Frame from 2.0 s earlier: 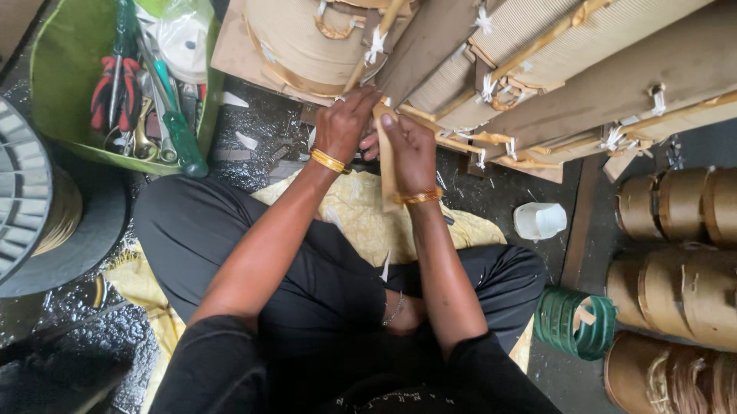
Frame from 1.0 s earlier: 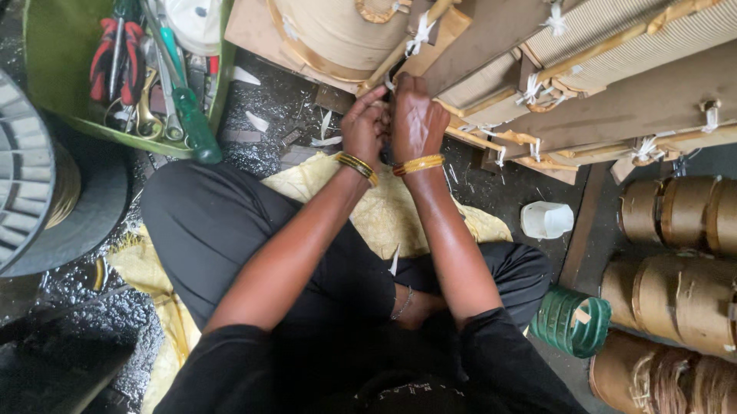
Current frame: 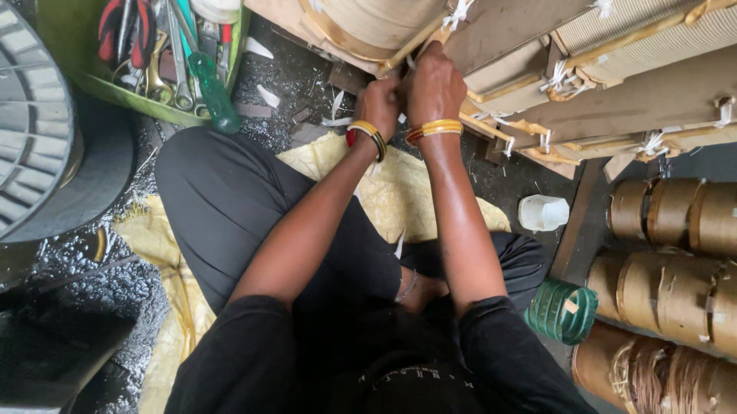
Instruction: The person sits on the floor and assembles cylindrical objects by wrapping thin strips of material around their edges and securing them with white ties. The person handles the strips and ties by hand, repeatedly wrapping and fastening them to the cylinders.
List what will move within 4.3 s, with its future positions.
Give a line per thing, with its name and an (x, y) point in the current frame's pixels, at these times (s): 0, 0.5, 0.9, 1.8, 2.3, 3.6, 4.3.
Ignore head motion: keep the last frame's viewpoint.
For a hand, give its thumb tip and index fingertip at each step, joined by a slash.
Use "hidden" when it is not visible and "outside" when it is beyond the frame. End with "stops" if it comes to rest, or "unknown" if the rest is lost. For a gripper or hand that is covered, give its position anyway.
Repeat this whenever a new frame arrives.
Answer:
brown paper strip: (435, 40) (406, 106) (413, 89) (441, 58) (466, 53) (412, 93) (440, 53)
left hand: (396, 100)/(403, 89) (427, 86)/(418, 97) (403, 68)/(415, 73) (426, 62)/(428, 57) (415, 87)/(432, 77) (405, 78)/(416, 78) (428, 64)/(431, 63)
right hand: (426, 64)/(429, 62) (433, 92)/(446, 41) (441, 74)/(448, 60) (440, 87)/(438, 63) (423, 81)/(427, 85) (435, 73)/(430, 62) (427, 74)/(432, 60)

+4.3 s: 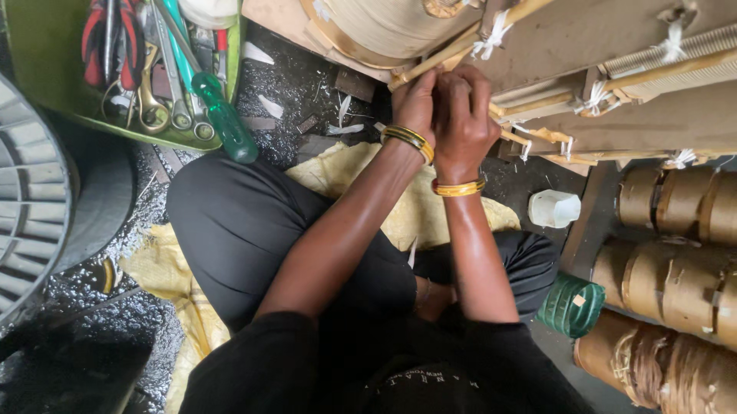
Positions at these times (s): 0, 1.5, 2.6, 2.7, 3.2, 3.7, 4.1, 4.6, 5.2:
brown paper strip: (454, 61) (418, 94) (448, 93) (450, 93) (456, 83) (451, 76) hidden hidden hidden
left hand: (437, 68)/(440, 66) (405, 87)/(416, 85) (423, 102)/(444, 80) (433, 100)/(449, 79) (438, 101)/(452, 68) (430, 97)/(439, 66) (433, 110)/(437, 88) (432, 114)/(427, 121) (429, 109)/(436, 91)
right hand: (443, 88)/(450, 75) (440, 91)/(440, 88) (562, 232)/(579, 229) (552, 223)/(587, 230) (533, 226)/(569, 216) (460, 166)/(475, 145) (436, 98)/(448, 93) (474, 84)/(468, 83) (486, 98)/(476, 86)

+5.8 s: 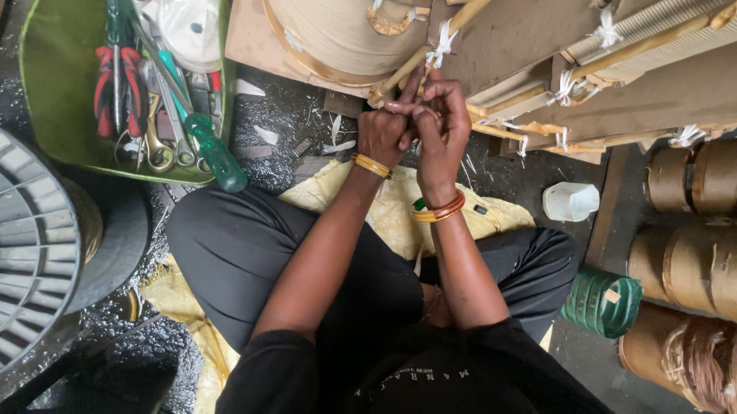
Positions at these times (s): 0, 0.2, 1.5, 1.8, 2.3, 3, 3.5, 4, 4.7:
brown paper strip: hidden hidden (412, 86) (423, 82) (428, 94) (423, 93) stops
left hand: (419, 109)/(416, 67) (429, 112)/(422, 68) (414, 92)/(418, 76) (403, 100)/(432, 74) (407, 93)/(427, 78) (430, 90)/(427, 75) (395, 106)/(397, 100) (396, 135)/(398, 137) (357, 154)/(359, 153)
right hand: (425, 106)/(430, 98) (439, 124)/(448, 109) (404, 95)/(398, 87) (411, 91)/(404, 90) (426, 124)/(435, 93) (380, 142)/(400, 117) (426, 126)/(425, 101) (426, 132)/(425, 115) (561, 217)/(602, 202)

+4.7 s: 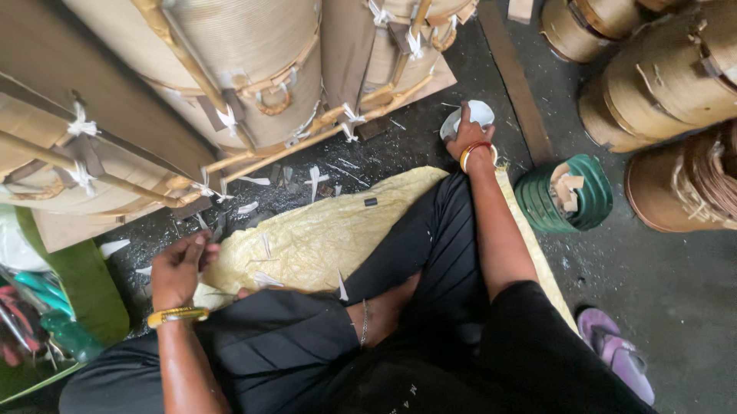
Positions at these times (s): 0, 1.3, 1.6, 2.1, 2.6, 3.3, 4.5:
left hand: (200, 240)/(208, 235) (194, 226)/(198, 222) (197, 223)/(202, 220) (204, 231)/(208, 225) (213, 240)/(215, 236) (215, 249)/(216, 246) (211, 224)/(214, 219)
right hand: (448, 140)/(469, 103) (217, 193)/(214, 185) (212, 208)/(208, 194) (211, 209)/(215, 201) (222, 215)/(216, 202) (426, 39)/(444, 35) outside

